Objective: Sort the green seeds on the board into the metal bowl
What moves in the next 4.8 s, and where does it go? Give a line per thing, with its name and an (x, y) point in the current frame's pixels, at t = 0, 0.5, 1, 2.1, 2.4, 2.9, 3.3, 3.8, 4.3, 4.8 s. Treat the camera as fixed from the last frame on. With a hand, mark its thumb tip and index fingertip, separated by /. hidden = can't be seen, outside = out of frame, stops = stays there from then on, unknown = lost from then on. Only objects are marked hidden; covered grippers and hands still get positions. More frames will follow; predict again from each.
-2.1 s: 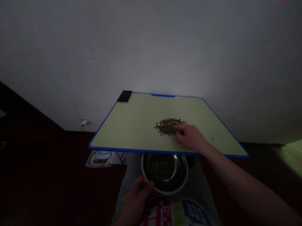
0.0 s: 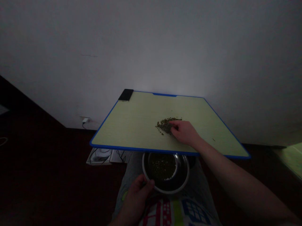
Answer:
clear plastic protractor: (167, 127) (165, 126) (166, 126) (159, 122) (156, 117) (155, 122) (154, 126) (155, 132) (157, 137) (157, 142)
metal bowl: (166, 171) (166, 171) (166, 171) (165, 171) (165, 171) (165, 171) (165, 171) (165, 170) (164, 169) (158, 167)
left hand: (155, 178)/(155, 180) (156, 179)/(155, 180) (154, 179)/(155, 179) (155, 180)/(154, 181) (155, 179)/(154, 180) (154, 179)/(154, 181) (154, 178)/(154, 178) (155, 179)/(155, 179) (154, 178)/(154, 178) (149, 178)/(149, 178)
right hand: (172, 128)/(167, 123) (171, 126)/(166, 121) (171, 125)/(166, 123) (165, 120)/(161, 119) (162, 117)/(158, 115) (161, 120)/(155, 118) (159, 121)/(153, 120) (159, 127)/(151, 127) (163, 132)/(154, 132) (163, 136)/(155, 135)

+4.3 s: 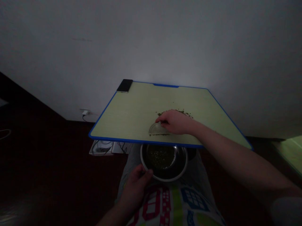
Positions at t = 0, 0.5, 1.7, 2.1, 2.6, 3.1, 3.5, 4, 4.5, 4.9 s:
clear plastic protractor: (158, 129) (157, 133) (192, 129) (183, 123) (180, 122) (180, 122) (179, 122) (178, 123) (177, 122) (175, 122)
metal bowl: (164, 160) (158, 158) (162, 160) (166, 163) stops
left hand: (154, 168)/(154, 168) (149, 168)/(149, 168) (153, 168)/(152, 167) (158, 171)/(157, 169) (159, 173)/(159, 173) unknown
right hand: (163, 124)/(154, 123) (164, 128)/(155, 126) (197, 129)/(193, 125) (190, 126)/(183, 122) (187, 124)/(180, 119) (187, 125)/(180, 120) (187, 124)/(179, 120) (185, 125)/(178, 120) (184, 124)/(177, 120) (182, 123)/(175, 118)

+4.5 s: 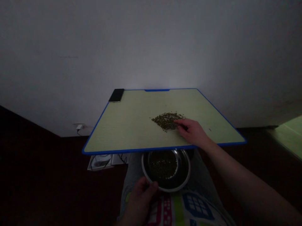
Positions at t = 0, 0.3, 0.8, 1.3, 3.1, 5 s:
clear plastic protractor: (171, 125) (170, 125) (169, 124) (168, 125) (161, 138) (193, 126)
right hand: (178, 126)/(171, 123) (177, 125)/(170, 122) (176, 125)/(169, 121) (175, 125)/(168, 122) (165, 133)/(155, 132) (200, 126)/(193, 122)

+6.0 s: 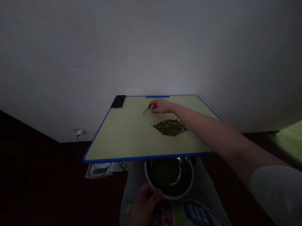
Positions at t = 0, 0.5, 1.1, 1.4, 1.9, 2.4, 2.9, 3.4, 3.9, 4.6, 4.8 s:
clear plastic protractor: (150, 113) (148, 120) (144, 127) (143, 131) (145, 132) (147, 131) (146, 133) (148, 141) (169, 132) (166, 139) (167, 138)
right hand: (153, 113)/(148, 110) (151, 120)/(146, 119) (147, 125)/(141, 125) (146, 128)/(139, 127) (147, 129)/(140, 128) (149, 128)/(143, 127) (149, 130)/(142, 129) (150, 135)/(143, 136) (174, 133)/(167, 130) (172, 139)/(165, 136) (173, 138)/(167, 135)

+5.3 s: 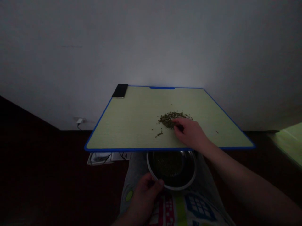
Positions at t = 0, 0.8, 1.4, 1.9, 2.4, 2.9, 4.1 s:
clear plastic protractor: (170, 124) (168, 123) (167, 123) (165, 121) (158, 123) (155, 132) (163, 141)
right hand: (176, 127)/(170, 123) (173, 125)/(167, 120) (172, 124)/(166, 119) (169, 122)/(164, 118) (164, 121)/(157, 119) (160, 127)/(151, 126) (168, 137)/(160, 135)

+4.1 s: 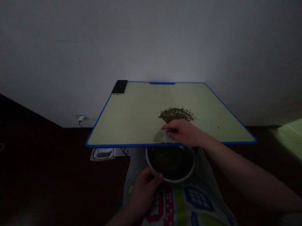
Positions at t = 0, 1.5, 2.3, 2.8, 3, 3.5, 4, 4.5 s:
clear plastic protractor: (163, 137) (178, 128) (180, 121) (181, 122) (180, 124) (181, 122) (179, 124) (180, 122)
right hand: (168, 133)/(160, 131) (186, 128)/(178, 124) (187, 123)/(181, 119) (188, 125)/(181, 121) (188, 126)/(181, 122) (188, 125)/(181, 121) (187, 127)/(181, 123) (187, 124)/(181, 120)

